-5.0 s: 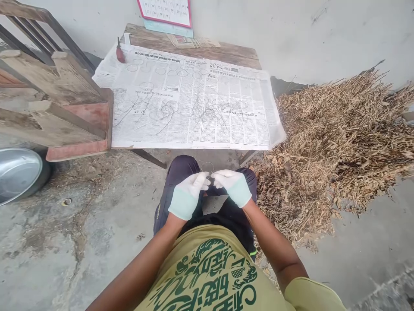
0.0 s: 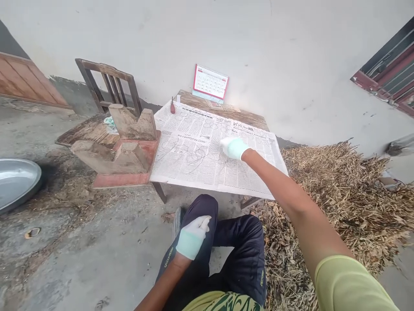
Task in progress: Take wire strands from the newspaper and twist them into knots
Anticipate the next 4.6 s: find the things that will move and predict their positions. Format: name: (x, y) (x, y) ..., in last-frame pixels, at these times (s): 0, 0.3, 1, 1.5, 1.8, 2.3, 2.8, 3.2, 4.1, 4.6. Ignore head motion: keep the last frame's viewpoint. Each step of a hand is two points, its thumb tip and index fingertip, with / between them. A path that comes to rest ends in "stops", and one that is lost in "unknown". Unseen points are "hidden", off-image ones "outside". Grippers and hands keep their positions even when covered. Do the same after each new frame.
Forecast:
thin wire strand: hidden hidden (266, 156) (239, 202) (235, 205) (233, 210) (232, 215) (226, 223) (226, 228) (230, 222)
left hand: (208, 218)/(211, 220) (213, 219)/(215, 220) (224, 219)/(224, 221) (238, 201)/(237, 199) (232, 203)/(231, 202) (231, 205)/(231, 203) (232, 214)/(231, 212) (232, 222)/(230, 230) (236, 243)/(219, 260) (242, 255)/(229, 272)
right hand: (228, 148)/(226, 148) (236, 151)/(236, 151) (268, 157)/(265, 158) (244, 197)/(240, 196) (241, 203)/(236, 199) (237, 211)/(234, 224) (234, 216)/(236, 231) (235, 215)/(230, 221) (223, 224)/(223, 225) (246, 191)/(238, 198)

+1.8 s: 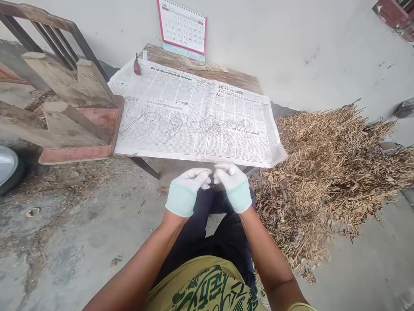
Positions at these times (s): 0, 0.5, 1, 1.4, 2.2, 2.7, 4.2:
thin wire strand: (213, 174) (210, 179) (209, 183) (201, 191) (197, 196) (204, 190) (199, 198)
left hand: (209, 171)/(210, 171) (207, 173)/(209, 172) (208, 182)/(210, 180) (208, 189)/(207, 198) (204, 210)/(191, 226) (215, 220)/(202, 236) (193, 196)/(191, 196)
right hand: (218, 171)/(214, 167) (215, 179)/(212, 192) (212, 185)/(215, 199) (210, 182)/(205, 189) (194, 192)/(194, 193) (224, 157)/(215, 166) (204, 187)/(208, 198)

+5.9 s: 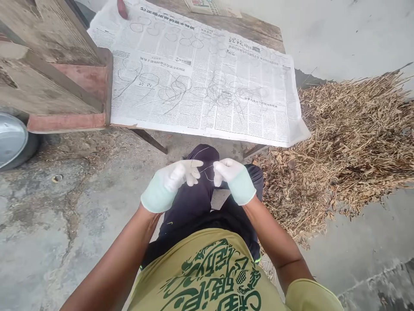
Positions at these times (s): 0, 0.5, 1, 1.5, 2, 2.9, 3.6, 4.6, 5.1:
thin wire strand: (205, 162) (202, 166) (204, 186) (202, 184) (201, 179) (204, 180) (206, 174) (205, 170) (206, 169)
left hand: (190, 165)/(202, 174) (198, 171)/(203, 173) (206, 183)/(204, 191) (205, 183)/(203, 191) (204, 178)/(201, 187) (206, 180)/(204, 188) (209, 182)/(209, 182) (211, 180)/(208, 191) (211, 179)/(213, 187)
right hand: (214, 162)/(215, 172) (209, 173)/(207, 180) (209, 169)/(213, 178) (213, 171)/(205, 171) (217, 163)/(208, 157) (210, 179)/(209, 183) (207, 176)/(209, 185) (206, 174)/(214, 184) (207, 174)/(209, 178)

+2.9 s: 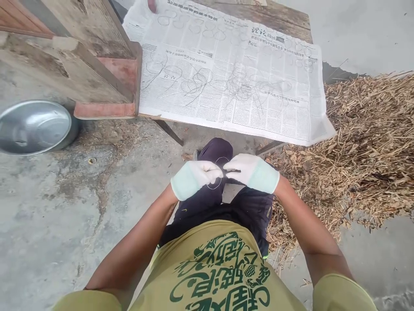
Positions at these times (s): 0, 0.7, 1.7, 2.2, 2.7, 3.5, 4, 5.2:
thin wire strand: (219, 172) (222, 166) (221, 162) (222, 162) (223, 164) (222, 162) (224, 160) (216, 152)
left hand: (221, 172)/(218, 180) (224, 174)/(223, 175) (226, 172)/(222, 183) (226, 172)/(226, 179) (225, 173)/(225, 180) (228, 167)/(229, 174) (218, 165)/(223, 166) (215, 159)/(219, 165)
right hand: (225, 172)/(223, 175) (222, 168)/(223, 177) (221, 166)/(229, 177) (221, 166)/(223, 171) (238, 156)/(230, 144) (225, 154)/(218, 155) (230, 147)/(224, 149) (223, 150)/(221, 155)

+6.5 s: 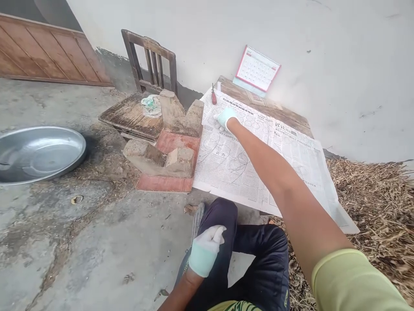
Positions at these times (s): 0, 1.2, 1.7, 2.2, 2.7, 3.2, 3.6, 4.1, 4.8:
thin wire strand: hidden hidden (212, 132) (213, 124) stops
left hand: (221, 227)/(226, 231) (224, 227)/(229, 231) (226, 227)/(230, 229) (227, 227)/(229, 230) (231, 227)/(232, 231) (269, 192)/(264, 178) (269, 183)/(262, 184) (267, 177)/(267, 172) (282, 179)/(277, 172)

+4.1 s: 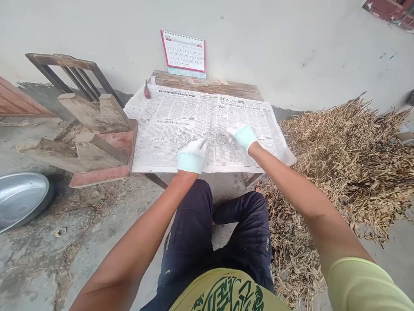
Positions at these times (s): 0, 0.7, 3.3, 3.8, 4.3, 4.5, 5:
thin wire strand: (219, 136) (215, 137) (213, 154) (212, 170) (211, 183) (209, 190) (216, 175)
left hand: (206, 144)/(208, 141) (203, 136)/(203, 134) (215, 161)/(212, 153) (212, 172)/(214, 169) (209, 180)/(214, 179) (205, 186)/(210, 188) (203, 171)/(211, 178)
right hand: (227, 131)/(229, 133) (223, 136)/(223, 138) (221, 153)/(215, 151) (226, 169)/(215, 168) (232, 177)/(221, 180) (234, 184)/(222, 188) (235, 175)/(224, 176)

